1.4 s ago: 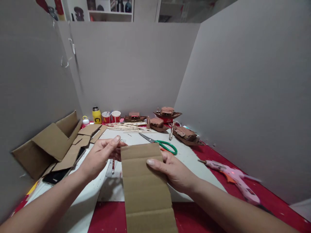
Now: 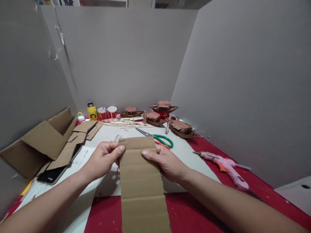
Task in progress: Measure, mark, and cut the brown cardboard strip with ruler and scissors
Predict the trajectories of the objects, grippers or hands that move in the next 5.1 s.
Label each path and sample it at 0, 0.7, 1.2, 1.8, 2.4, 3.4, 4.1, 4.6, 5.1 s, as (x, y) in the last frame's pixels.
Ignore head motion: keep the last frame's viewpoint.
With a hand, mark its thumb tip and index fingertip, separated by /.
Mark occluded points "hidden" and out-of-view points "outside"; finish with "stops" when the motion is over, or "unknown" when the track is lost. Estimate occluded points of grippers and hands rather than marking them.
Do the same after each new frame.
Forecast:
brown cardboard strip: (142, 181) (136, 164) (138, 158) (131, 153) (123, 146) (123, 151) (125, 154) stops
green and orange scissors: (156, 138) (156, 138) (156, 138) (154, 137) (154, 136) (165, 163) (164, 169) stops
left hand: (129, 147)/(121, 163) (129, 147)/(129, 152) (132, 150)/(131, 157) (132, 155)/(132, 146) (122, 144)/(123, 133) (122, 143)/(117, 132) (123, 143)/(116, 133) (126, 145)/(115, 135) (126, 146)/(114, 133)
right hand: (142, 152)/(133, 152) (142, 160)/(143, 162) (152, 140)/(152, 158) (152, 138)/(150, 136) (154, 141)/(155, 138) (166, 168)/(155, 175) (158, 178)/(156, 181) (157, 186)/(156, 183) (156, 183)/(157, 182)

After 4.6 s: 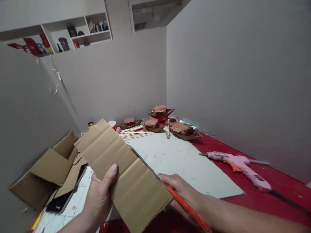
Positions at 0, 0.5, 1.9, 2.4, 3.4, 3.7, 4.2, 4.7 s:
green and orange scissors: (165, 186) (163, 184) (162, 183) (164, 183) (164, 184) (164, 184) (162, 176) (162, 167)
left hand: (118, 163)/(111, 153) (118, 165)/(110, 151) (120, 168)/(111, 153) (120, 166)/(113, 153) (121, 166)/(114, 153) (121, 166)/(114, 153) (122, 167)/(114, 153) (121, 162)/(121, 155)
right hand: (161, 202)/(160, 199) (158, 199)/(161, 197) (158, 198)/(159, 199) (156, 203)/(160, 200) (162, 201)/(159, 200) (160, 201)/(158, 200) (156, 186)/(161, 192) (160, 166)/(159, 181)

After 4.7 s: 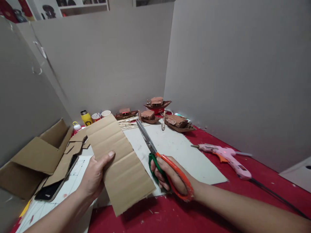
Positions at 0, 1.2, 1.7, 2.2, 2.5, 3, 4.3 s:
brown cardboard strip: (118, 161) (115, 141) (94, 129) (101, 132) (96, 132) (88, 129) (134, 166)
green and orange scissors: (156, 157) (163, 148) (145, 165) (146, 167) (151, 162) (148, 167) (158, 147)
left hand: (115, 152)/(115, 146) (125, 161)/(123, 145) (108, 149)/(103, 132) (112, 151)/(110, 136) (109, 149)/(106, 135) (103, 146)/(100, 132) (135, 173)/(139, 173)
right hand: (155, 156)/(152, 170) (157, 157)/(157, 159) (154, 172)/(149, 174) (151, 174)/(156, 182) (154, 169)/(157, 177) (153, 178)/(158, 182) (162, 150)/(168, 151)

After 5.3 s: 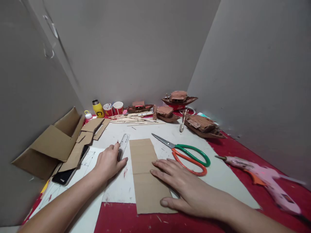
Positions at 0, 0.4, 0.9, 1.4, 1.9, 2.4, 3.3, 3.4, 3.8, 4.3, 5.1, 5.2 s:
clear plastic ruler: (123, 146) (121, 144) (125, 140) (125, 156) (175, 194) (170, 187) (132, 167) (132, 150) stops
red pencil: (117, 143) (117, 144) (116, 144) (115, 145) (171, 167) (163, 167) (183, 142) (179, 152) (166, 171) (159, 158) (153, 166) (145, 157)
pink hot glue gun: (264, 176) (264, 176) (264, 176) (264, 176) (264, 176) (264, 176) (264, 176) (264, 176) (264, 176) (264, 176) (270, 171) (281, 166)
left hand: (124, 157)/(120, 149) (120, 157)/(121, 151) (128, 150)/(126, 144) (122, 145)/(120, 138) (179, 181)/(174, 168) (173, 173)/(171, 166) (130, 157)/(130, 151) (126, 160)/(126, 155) (166, 157)/(163, 162) (156, 148)/(152, 156) (155, 152)/(153, 167) (153, 150)/(153, 166)
right hand: (164, 204)/(152, 172) (167, 204)/(154, 175) (169, 193)/(158, 178) (169, 181)/(159, 171) (171, 168)/(161, 163) (192, 145)/(180, 140) (186, 156)/(186, 158) (182, 162)/(180, 167) (173, 174)/(169, 185) (169, 173)/(179, 188) (273, 181)/(294, 193) (282, 179)/(294, 187)

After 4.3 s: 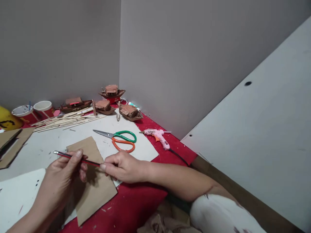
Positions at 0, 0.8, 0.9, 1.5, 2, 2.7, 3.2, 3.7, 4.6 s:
red pencil: (85, 161) (82, 171) (72, 166) (74, 176) (74, 175) (75, 175) (74, 175) (75, 177) (81, 168)
pink hot glue gun: (157, 135) (158, 134) (160, 130) (156, 122) (158, 118) (161, 117) (161, 120) (155, 125) (153, 135)
left hand: (85, 151)/(85, 160) (84, 156)/(86, 172) (82, 155)/(87, 170) (82, 155)/(88, 175) (83, 156)/(87, 175) (84, 156)/(87, 175) (80, 155)/(87, 174) (75, 152)/(86, 166) (77, 156)/(79, 162)
right hand: (101, 169)/(112, 177) (160, 139)/(166, 142) (161, 137)/(165, 139) (163, 135)/(157, 131) (165, 134)/(159, 126) (167, 135)/(163, 125) (164, 133)/(162, 126) (159, 133)/(160, 126) (94, 175)/(101, 185)

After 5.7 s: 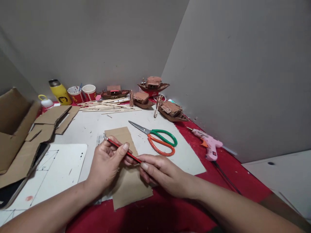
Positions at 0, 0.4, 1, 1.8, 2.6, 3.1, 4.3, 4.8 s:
red pencil: (128, 154) (128, 153) (124, 150) (128, 159) (126, 146) (131, 155) (135, 165) (151, 147)
left hand: (133, 142)/(122, 148) (131, 141)/(121, 148) (126, 137)/(116, 144) (132, 148)/(124, 155) (125, 139)/(122, 143) (131, 153)/(132, 156) (139, 163)/(139, 164) (111, 129)/(107, 130)
right hand: (140, 163)/(140, 176) (138, 163)/(129, 163) (139, 161)/(132, 165) (138, 163)/(139, 175) (147, 154)/(137, 160) (145, 155)/(144, 167) (145, 168)/(148, 176) (157, 154)/(155, 158)

